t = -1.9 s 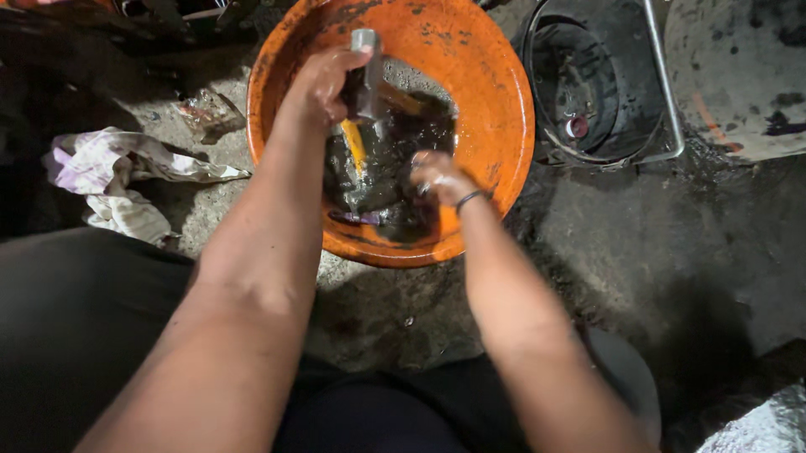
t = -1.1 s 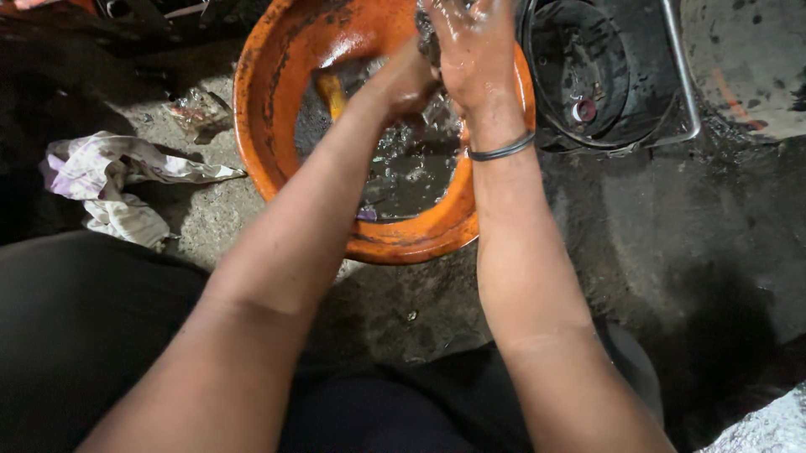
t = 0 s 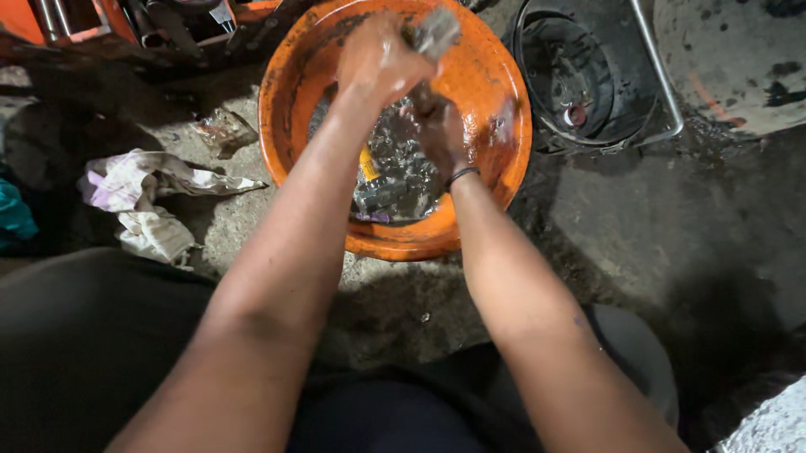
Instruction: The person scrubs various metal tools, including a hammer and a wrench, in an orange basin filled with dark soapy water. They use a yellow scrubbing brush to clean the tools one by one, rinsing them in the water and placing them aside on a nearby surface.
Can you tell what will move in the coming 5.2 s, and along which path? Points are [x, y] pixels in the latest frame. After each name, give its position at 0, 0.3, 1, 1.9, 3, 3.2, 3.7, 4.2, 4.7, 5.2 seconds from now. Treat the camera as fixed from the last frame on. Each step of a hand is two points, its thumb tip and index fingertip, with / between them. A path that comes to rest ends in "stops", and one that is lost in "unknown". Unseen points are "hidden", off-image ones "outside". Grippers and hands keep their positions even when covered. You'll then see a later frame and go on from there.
wooden-handled hammer: [424, 73] [426, 63] [423, 66] outside hidden hidden hidden hidden hidden hidden
yellow-handled hammer: [369, 167] [369, 167] [369, 167] [369, 167] [369, 167] [369, 167] [338, 145] [393, 155] [389, 143] [384, 108]
left hand: [429, 69]/[404, 39] [439, 19]/[419, 3] [420, 5]/[402, 33] [387, 142]/[379, 122] [387, 132]/[379, 110] [385, 139]/[382, 114] [363, 176]/[360, 156] [390, 162]/[366, 167] [358, 126]/[377, 131] [355, 96]/[375, 100]
right hand: [403, 114]/[417, 113] [430, 111]/[441, 120] [423, 123]/[432, 127] outside [419, 91]/[415, 83] [408, 165]/[401, 142] [430, 188]/[421, 178] [433, 181]/[430, 168] [418, 190]/[419, 181] [369, 104]/[382, 103]

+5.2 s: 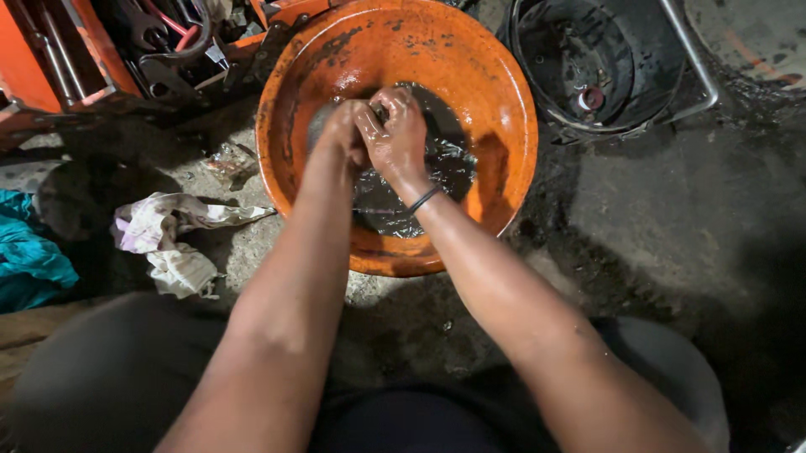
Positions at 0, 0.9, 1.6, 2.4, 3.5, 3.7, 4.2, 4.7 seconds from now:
yellow-handled hammer: [378, 116] [406, 154] [406, 144] [414, 142] [385, 146] [379, 168] stops
purple scrubbing brush: hidden hidden hidden hidden [350, 186] [380, 140] stops
left hand: [350, 109]/[369, 110] [376, 148]/[387, 145] [332, 112]/[367, 128] [394, 173]/[388, 173] [343, 136]/[384, 149] [344, 138]/[389, 156] [334, 140]/[380, 163] [334, 144]/[381, 166]
right hand: [360, 114]/[373, 112] [412, 121]/[406, 113] [365, 150]/[362, 134] [438, 177]/[438, 177] [354, 186]/[355, 162] [381, 139]/[392, 129] [385, 139]/[381, 132] [388, 142]/[388, 137]

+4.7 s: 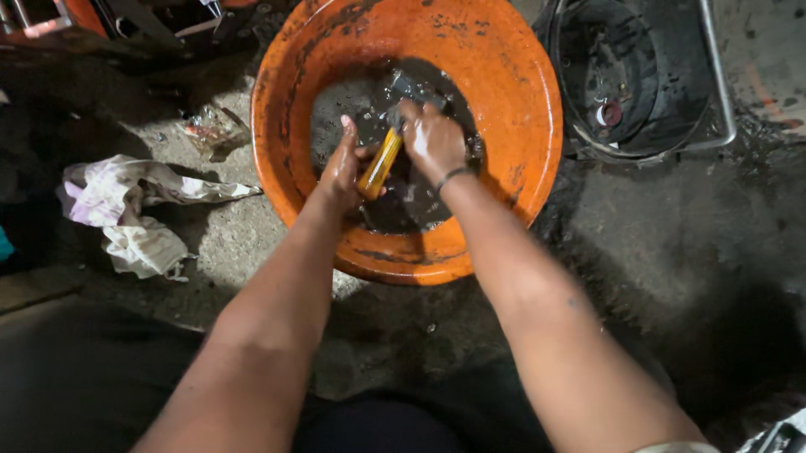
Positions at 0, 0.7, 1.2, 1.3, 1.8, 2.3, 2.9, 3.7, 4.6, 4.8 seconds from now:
yellow-handled hammer: [389, 148] [408, 129] [410, 126] [403, 143] [412, 129] [412, 124] [408, 141] [418, 128] [442, 141] [440, 139]
purple scrubbing brush: [395, 118] [379, 169] [393, 145] [413, 107] [400, 135] [385, 157] [415, 104] hidden hidden hidden
left hand: [341, 115]/[387, 145] [347, 112]/[378, 128] [359, 109]/[390, 147] [356, 108]/[400, 150] [359, 106]/[400, 145] [362, 106]/[387, 126] [370, 105]/[413, 146] [414, 163]/[410, 170] [418, 177]/[417, 173] [410, 171]/[411, 167]
right hand: [401, 122]/[401, 115] [384, 168]/[383, 159] [401, 147]/[400, 134] [420, 113]/[422, 106] [409, 129]/[410, 128] [389, 171]/[381, 155] [414, 116]/[420, 112] [439, 175]/[435, 155] [462, 96]/[476, 72] [486, 77]/[495, 65]

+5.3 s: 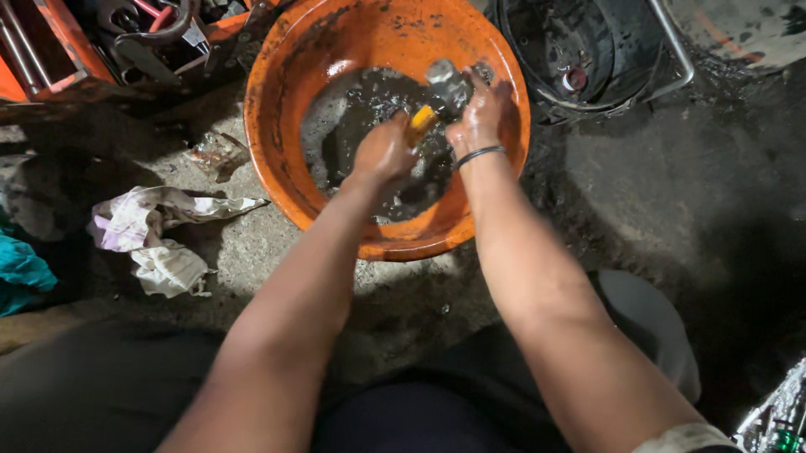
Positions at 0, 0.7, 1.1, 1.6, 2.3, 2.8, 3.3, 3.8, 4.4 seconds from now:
yellow-handled hammer: [424, 118] [369, 106] [375, 119] [393, 107] [387, 122] [392, 101] [423, 114] [406, 109] [397, 104]
left hand: [419, 146]/[408, 121] [386, 64]/[388, 72] [321, 47]/[351, 72] [354, 75]/[358, 84] [361, 107]/[360, 112] [357, 117]/[358, 121] [402, 142]/[396, 124] [370, 128]/[376, 138] [378, 117]/[391, 132]
right hand: [472, 69]/[471, 64] [435, 118]/[432, 109] [424, 165]/[430, 152] [374, 110]/[380, 100] [422, 172]/[424, 156] [397, 141]/[397, 132] [429, 89]/[431, 93] [474, 44]/[444, 55] [392, 114]/[386, 113]

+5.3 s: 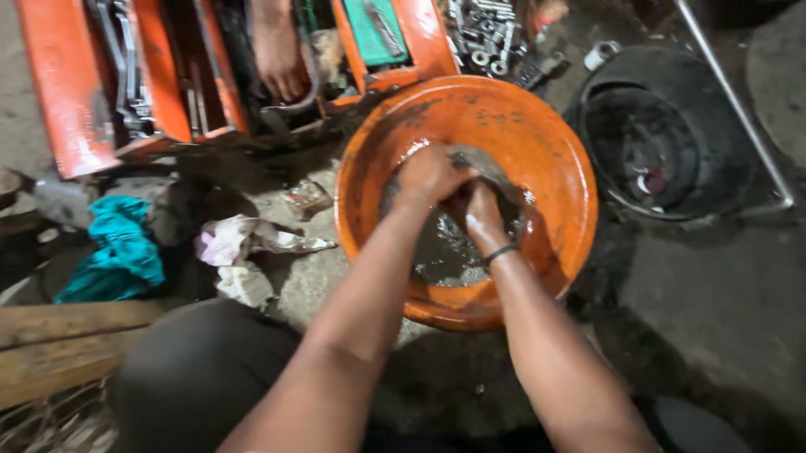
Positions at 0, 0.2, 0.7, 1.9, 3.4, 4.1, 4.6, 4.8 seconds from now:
yellow-handled hammer: [461, 176] [477, 164] [476, 211] [470, 170] outside outside stops
left hand: [470, 170]/[449, 148] [493, 161]/[466, 147] [511, 178]/[477, 155] [504, 142]/[471, 111] [464, 220]/[435, 195] [461, 217]/[433, 187] [459, 201]/[434, 175] [457, 219]/[424, 199]
right hand: [445, 193]/[449, 187] [460, 175]/[465, 170] [465, 181]/[460, 178] [460, 200]/[477, 192] [526, 12]/[526, 13] [480, 89]/[483, 88] [466, 255]/[470, 228] [460, 259]/[462, 241]

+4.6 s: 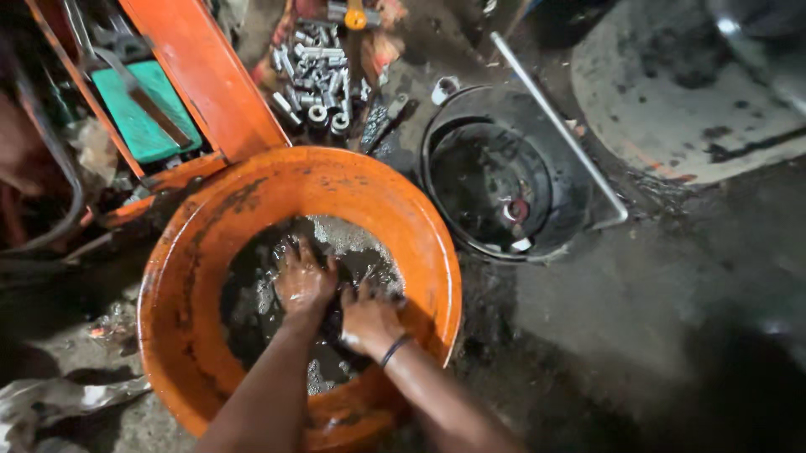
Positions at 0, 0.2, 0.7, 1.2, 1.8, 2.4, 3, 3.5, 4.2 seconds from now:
silver wrench: hidden hidden hidden hidden hidden [315, 231] [316, 233] [318, 235] [333, 279]
left hand: [333, 261]/[298, 238] [334, 284]/[294, 269] [344, 324]/[339, 318] [348, 318]/[339, 309] [335, 293]/[323, 293] [336, 256]/[339, 265] [327, 301]/[319, 296] [332, 266]/[340, 263] [332, 307]/[327, 300]
right hand: [354, 321]/[353, 287] [353, 318]/[352, 296] [376, 289]/[378, 288] [377, 292]/[380, 287] [367, 295]/[361, 263] [338, 278]/[336, 266] [368, 289]/[370, 278] [343, 275]/[345, 272] [372, 301]/[371, 283]

